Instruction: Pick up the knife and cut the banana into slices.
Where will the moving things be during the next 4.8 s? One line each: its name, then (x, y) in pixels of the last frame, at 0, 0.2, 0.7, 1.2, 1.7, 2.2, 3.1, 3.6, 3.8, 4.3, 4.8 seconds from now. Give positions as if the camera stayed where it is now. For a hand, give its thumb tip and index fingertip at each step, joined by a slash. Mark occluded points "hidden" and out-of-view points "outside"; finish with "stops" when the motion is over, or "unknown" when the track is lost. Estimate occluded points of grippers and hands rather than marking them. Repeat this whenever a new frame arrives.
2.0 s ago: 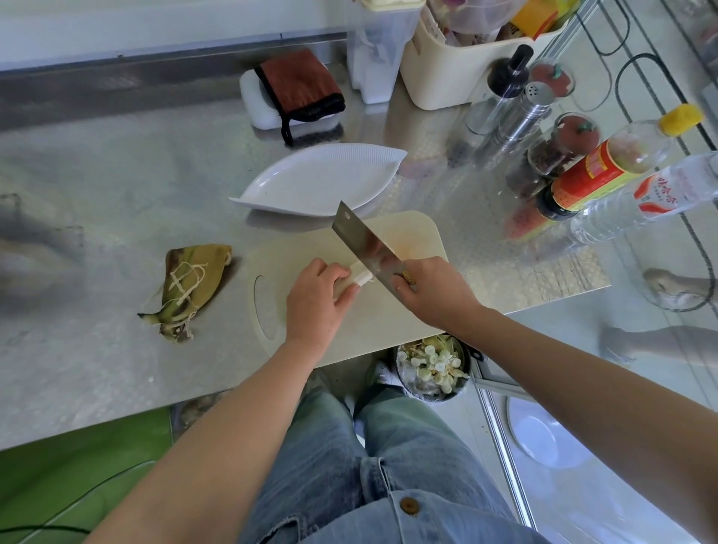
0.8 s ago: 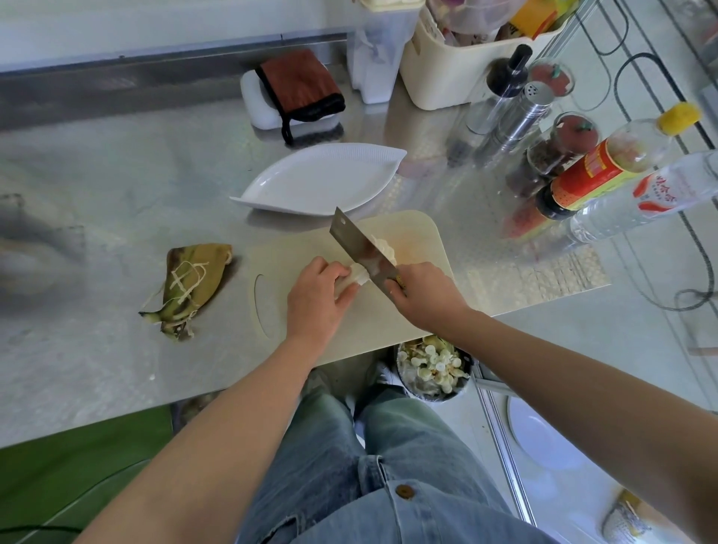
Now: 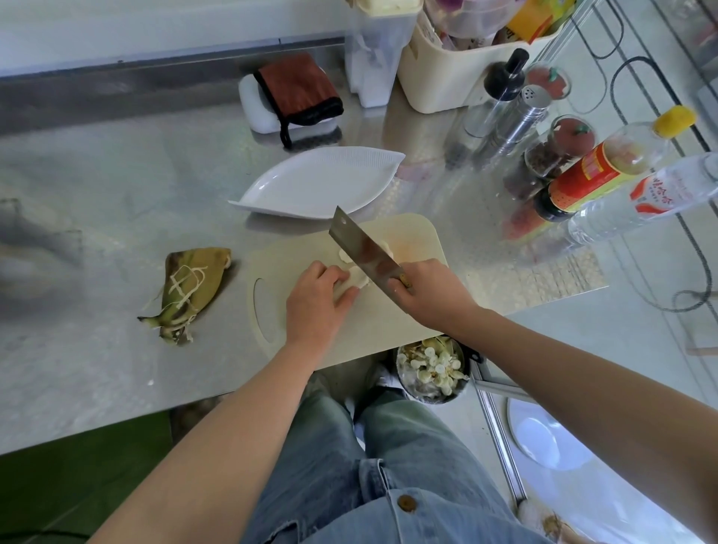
kitchen knife with black handle: (374, 259) (374, 265) (369, 269) (394, 262) (401, 248) (403, 259) (415, 264) (410, 271) (406, 280) stops
peeled banana: (350, 280) (350, 281) (319, 282) (339, 278) (366, 271) hidden hidden hidden hidden hidden hidden
pile of banana slices: (383, 249) (383, 249) (380, 255) (399, 238) (406, 233) (397, 237) stops
left hand: (354, 286)/(346, 277) (354, 287)/(346, 277) (319, 297)/(310, 274) (336, 294)/(333, 271) (361, 243)/(356, 252) (359, 242)/(385, 246) (364, 240)/(390, 250) (361, 242)/(388, 254) (358, 242)/(383, 256) (356, 241)/(382, 256) (355, 245)/(376, 259)
right hand: (394, 277)/(408, 292) (392, 284)/(403, 295) (387, 287)/(402, 300) (411, 278)/(426, 294) (425, 273)/(432, 283) (421, 283)/(408, 252) (409, 295)/(383, 266) (417, 279)/(389, 256) (416, 267)/(392, 246) (414, 263)/(384, 261) (414, 250)/(401, 239)

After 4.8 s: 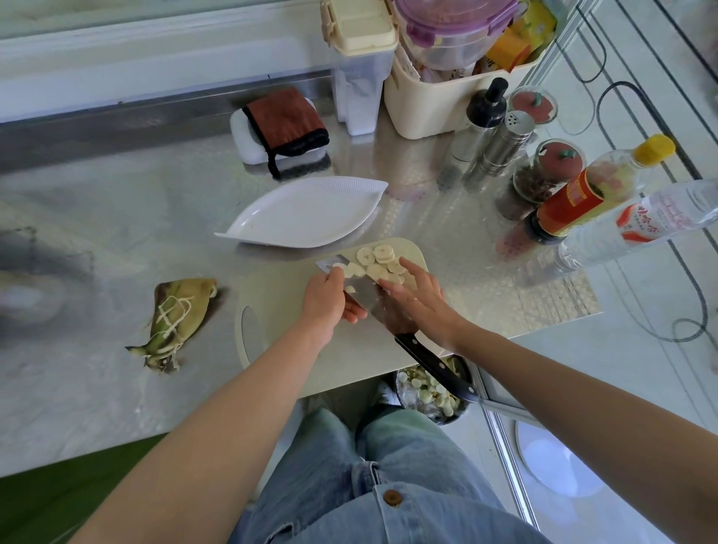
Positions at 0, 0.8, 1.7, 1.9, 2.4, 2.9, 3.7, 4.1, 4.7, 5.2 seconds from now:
kitchen knife with black handle: (387, 313) (386, 313) (380, 313) (371, 293) (378, 312) (363, 295) (359, 291) (354, 284) (360, 292) (350, 282)
peeled banana: hidden hidden hidden hidden hidden (318, 330) (332, 309) stops
left hand: (335, 275)/(356, 289) (338, 282)/(365, 301) (329, 284)/(354, 304) (327, 280)/(353, 300) (332, 287)/(352, 306) (316, 274)/(337, 294) (327, 330)/(327, 298) (329, 323)/(333, 300) stops
right hand: (390, 282)/(383, 268) (379, 283)/(355, 277) (376, 282)/(350, 277) (367, 302)/(340, 299) (385, 283)/(375, 275) (360, 329)/(362, 271) (378, 313)/(388, 321) (373, 300)/(386, 308) (379, 306)/(385, 311) (371, 303)/(382, 313)

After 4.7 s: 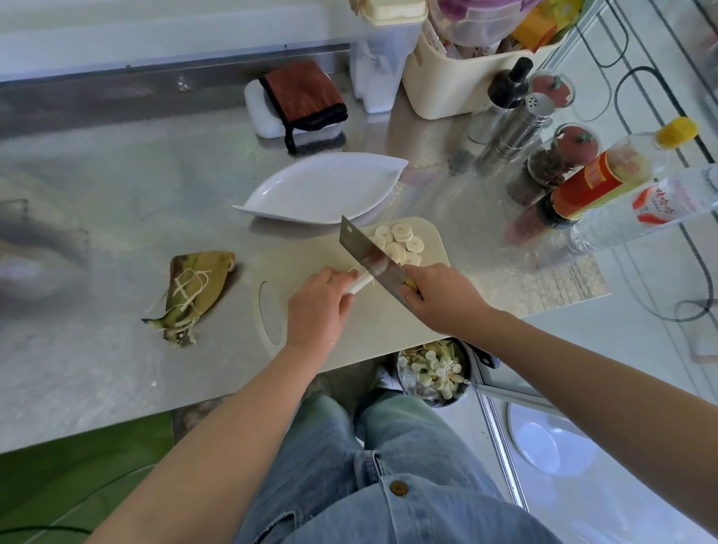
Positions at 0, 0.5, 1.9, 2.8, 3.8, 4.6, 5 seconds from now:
kitchen knife with black handle: (384, 267) (374, 257) (372, 258) (371, 257) (371, 261) stops

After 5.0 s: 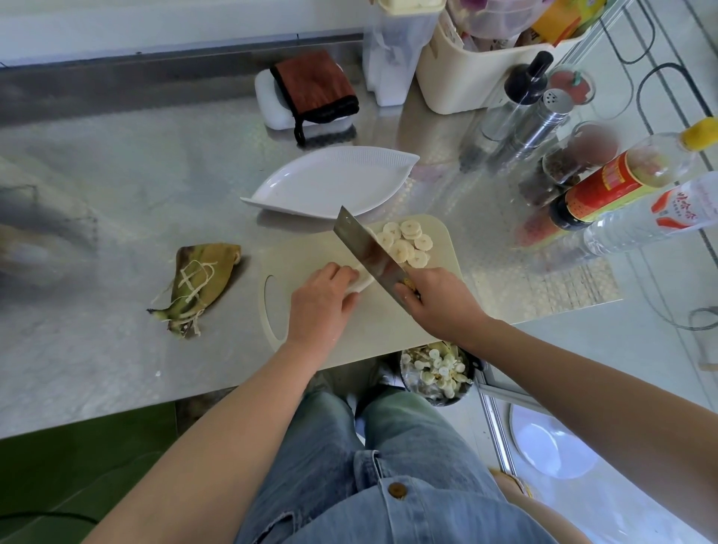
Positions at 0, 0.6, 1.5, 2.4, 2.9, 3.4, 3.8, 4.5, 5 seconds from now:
right hand: (398, 282)/(410, 291) (400, 283)/(410, 289) (393, 294)/(408, 304) (392, 291)/(406, 303) (400, 288)/(415, 299) (391, 292)/(406, 304) (412, 281)/(425, 294) (394, 291)/(408, 302) (404, 285)/(420, 298)

